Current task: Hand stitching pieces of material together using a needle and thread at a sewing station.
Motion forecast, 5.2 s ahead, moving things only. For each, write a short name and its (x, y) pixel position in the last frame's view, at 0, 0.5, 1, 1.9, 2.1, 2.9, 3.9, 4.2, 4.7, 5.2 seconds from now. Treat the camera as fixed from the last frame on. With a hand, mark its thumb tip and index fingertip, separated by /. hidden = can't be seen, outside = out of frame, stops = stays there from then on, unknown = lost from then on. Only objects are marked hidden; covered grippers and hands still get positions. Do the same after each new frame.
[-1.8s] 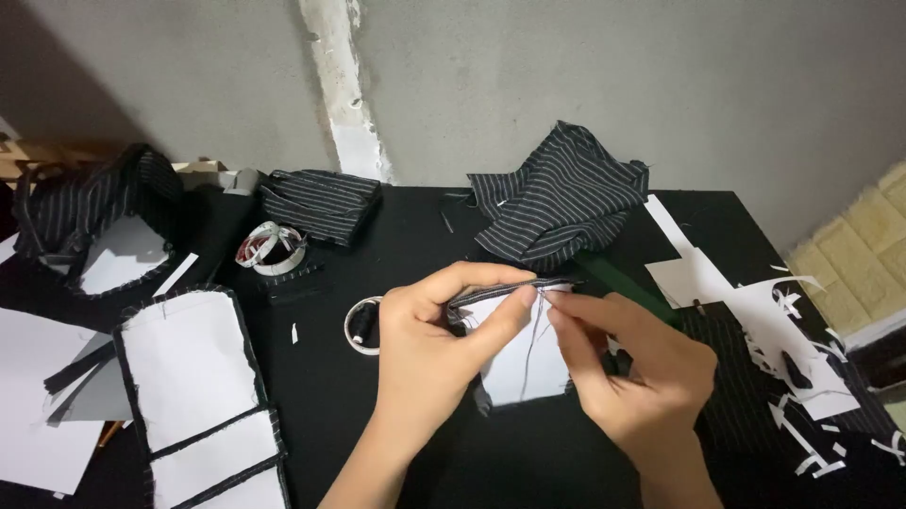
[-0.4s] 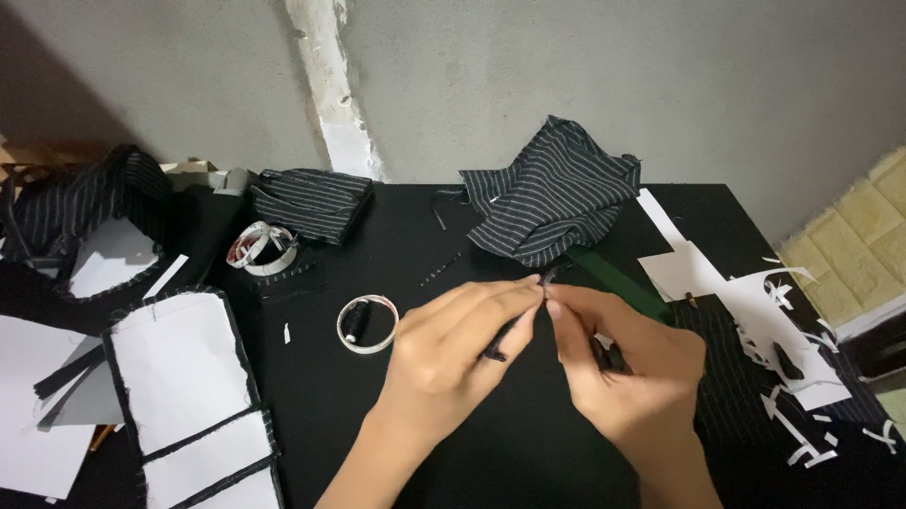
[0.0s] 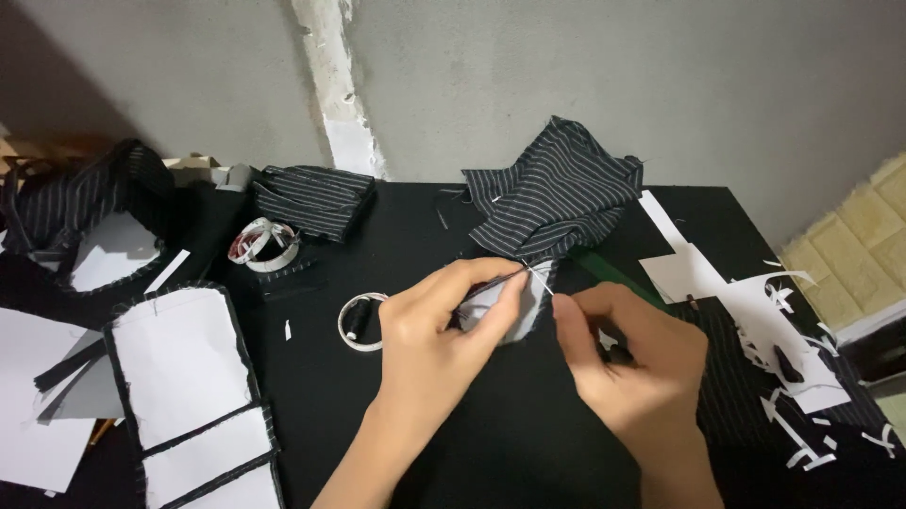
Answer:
small white panel edged with pinstriped fabric: (510, 305) (522, 330) (534, 327) (441, 319) (467, 340) (505, 374) (490, 395) (500, 400) (514, 384) (515, 364)
sewing needle with dark thread: (542, 281) (536, 269) (555, 297) hidden hidden (533, 332) (530, 340) (522, 340) (530, 317) (522, 285)
left hand: (520, 281)/(517, 274) (541, 299)/(538, 286) (542, 304)/(547, 307) (434, 270)/(449, 284) (465, 287)/(476, 294) (510, 326)/(519, 337) (523, 338)/(522, 349) (519, 343)/(518, 342) (530, 325)/(525, 327) (517, 289)/(519, 292)
right hand: (563, 299)/(571, 325) (573, 287)/(562, 298) (565, 294)/(558, 297) unknown

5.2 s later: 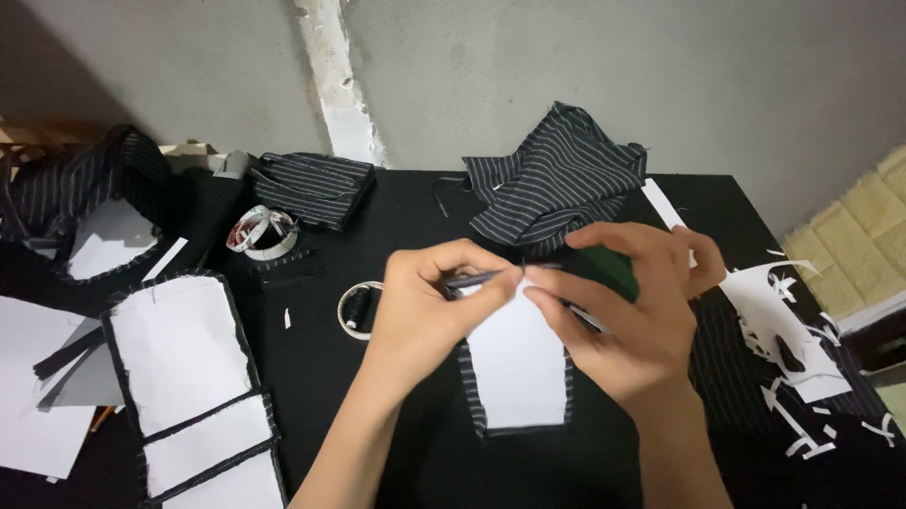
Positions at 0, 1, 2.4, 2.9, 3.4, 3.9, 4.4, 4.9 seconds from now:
small white panel edged with pinstriped fabric: (515, 353) (472, 248) (535, 317) (526, 318) (516, 319) (524, 284) (515, 292) (520, 297)
sewing needle with dark thread: (522, 273) hidden (543, 275) (545, 265) (553, 263) (536, 247) (526, 245) (538, 251)
left hand: (517, 277)/(519, 280) (437, 218)/(437, 203) (540, 288)/(536, 290) (533, 277)/(532, 272) (545, 292)/(548, 290) (539, 276)/(537, 259) (504, 252)/(507, 247) (510, 261)/(519, 270)
right hand: (528, 277)/(539, 287) (757, 230)/(799, 232) (557, 290)/(558, 281) (552, 279)/(557, 278) (570, 278)/(574, 296) (549, 274)/(558, 264) (546, 325)/(545, 325) (647, 246)/(647, 280)

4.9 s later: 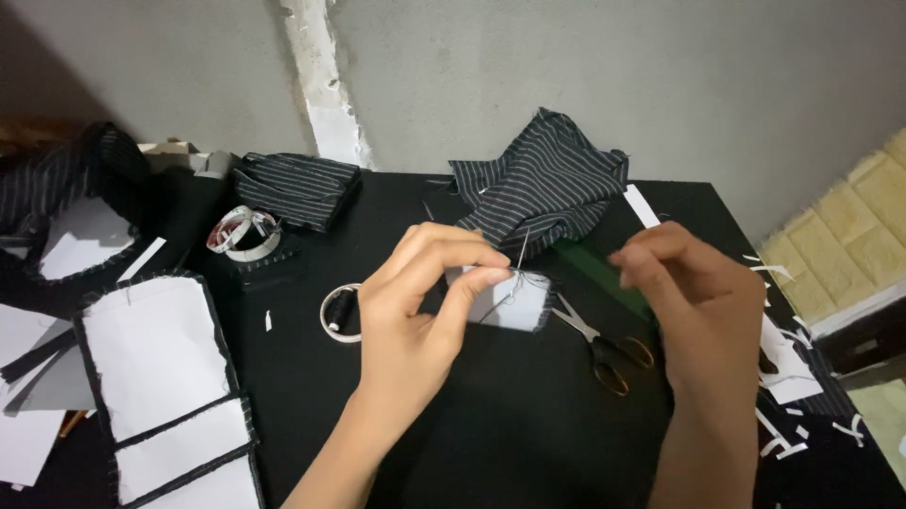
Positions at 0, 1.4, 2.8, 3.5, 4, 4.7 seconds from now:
small white panel edged with pinstriped fabric: (504, 298) (453, 330) (460, 348) (476, 370) (503, 332) (421, 261)
sewing needle with dark thread: (522, 253) hidden (501, 334) (526, 327) (535, 300) hidden
left hand: (494, 262)/(503, 271) (454, 273)/(470, 285) (486, 315)/(494, 331) (510, 340)/(511, 333) (524, 311)/(515, 308) (395, 222)/(400, 217)

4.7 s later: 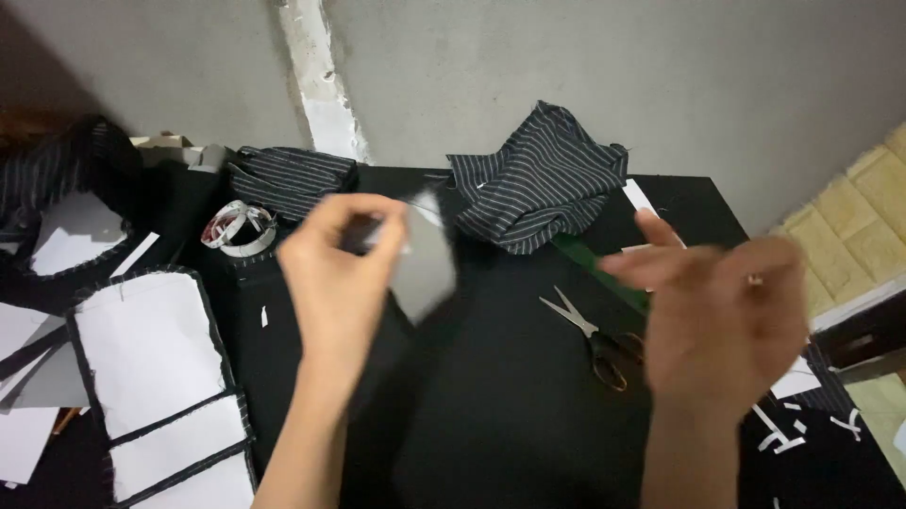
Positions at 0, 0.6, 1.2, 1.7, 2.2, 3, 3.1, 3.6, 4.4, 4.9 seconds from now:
small white panel edged with pinstriped fabric: (418, 257) (440, 239) (493, 325) (493, 325) (506, 293) (515, 289) (516, 300) (521, 322) (536, 347) (494, 344)
sewing needle with dark thread: hidden hidden (516, 266) (518, 265) (527, 265) (526, 259) (525, 253) (534, 260) (542, 278) hidden
left hand: (392, 217)/(396, 212) (411, 211)/(411, 208) (501, 264)/(501, 251) (504, 269)/(504, 254) (520, 278)/(522, 274) (524, 272)/(519, 266) (527, 274)/(522, 268) (526, 277)/(524, 267) (539, 294)/(541, 276) (502, 286)/(506, 280)
right hand: (782, 271)/(712, 277) (805, 234)/(800, 234) (528, 287)/(529, 273) (535, 283)/(536, 267) (542, 281)/(535, 269) (547, 274)/(539, 291) (545, 272)/(538, 281) (571, 259)/(546, 261) (554, 265)/(553, 284) (696, 228)/(688, 217)

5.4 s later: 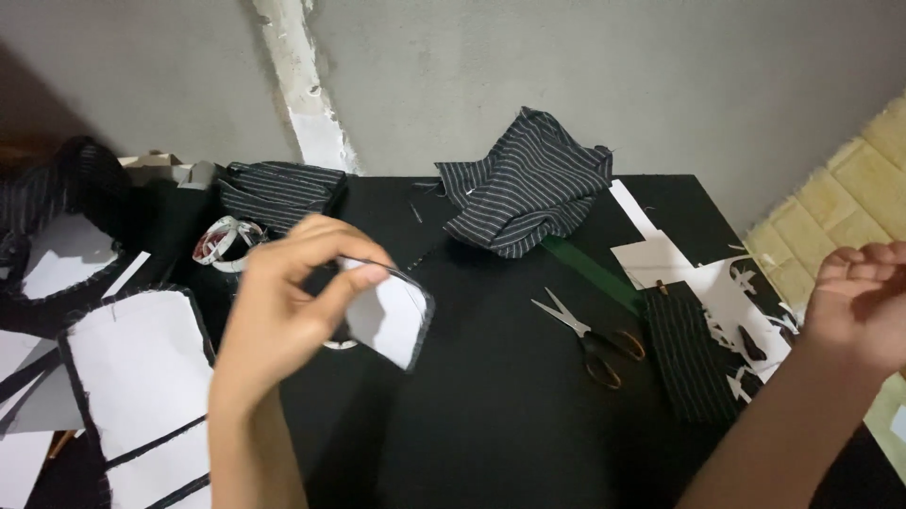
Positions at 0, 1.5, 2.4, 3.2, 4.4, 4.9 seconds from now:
small white panel edged with pinstriped fabric: (385, 314) (475, 345) (476, 365) (484, 357) (344, 252) (502, 320)
sewing needle with dark thread: hidden (508, 328) (508, 342) (505, 321) hidden (534, 279)
left hand: (384, 266)/(389, 271) (497, 326)/(498, 334) (510, 340)/(503, 347) (508, 334)/(494, 329) (307, 207)/(310, 211) (495, 275)/(490, 257)
right hand: outside (532, 301)/(520, 320) (521, 317)/(517, 345) (530, 308)/(516, 330) (855, 304)/(881, 274) (540, 297)/(554, 291)

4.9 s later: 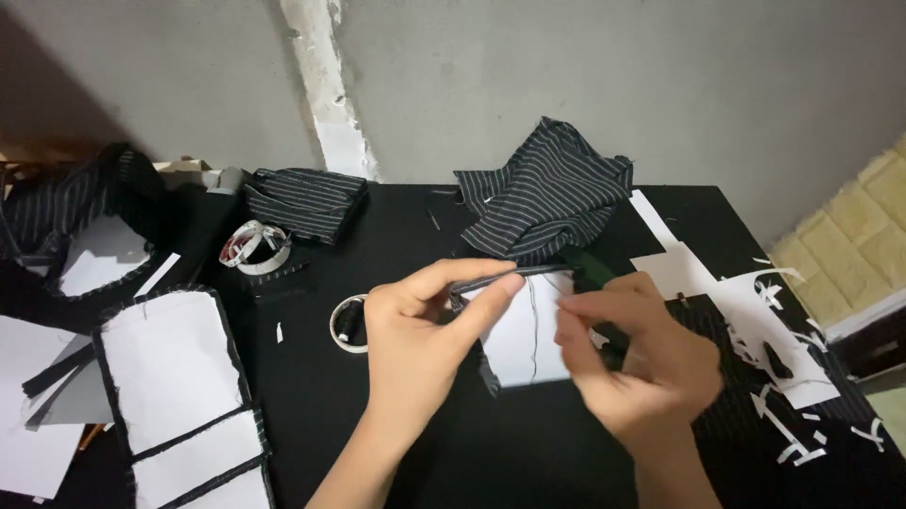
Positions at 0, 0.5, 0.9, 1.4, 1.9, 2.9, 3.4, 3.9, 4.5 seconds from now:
small white panel edged with pinstriped fabric: (521, 328) (518, 344) (520, 337) (516, 328) (523, 309) (540, 346) (466, 321) (461, 322) (506, 369)
sewing needle with dark thread: (553, 288) (534, 287) (535, 285) (541, 281) (535, 282) (557, 289) hidden hidden (524, 348)
left hand: (515, 284)/(510, 266) (522, 292)/(515, 273) (528, 295)/(524, 284) (533, 304)/(531, 294) (518, 284)/(516, 278) (534, 302)/(545, 296) (463, 281)/(472, 281) (457, 289)/(466, 299) (505, 331)/(513, 351)
right hand: (559, 306)/(574, 301) (545, 296)/(554, 294) (543, 301)/(555, 288) (552, 296)/(552, 286) (550, 295)/(557, 309) (571, 272)/(565, 284) (863, 233)/(860, 230) (885, 249)/(901, 243) (554, 316)/(541, 342)

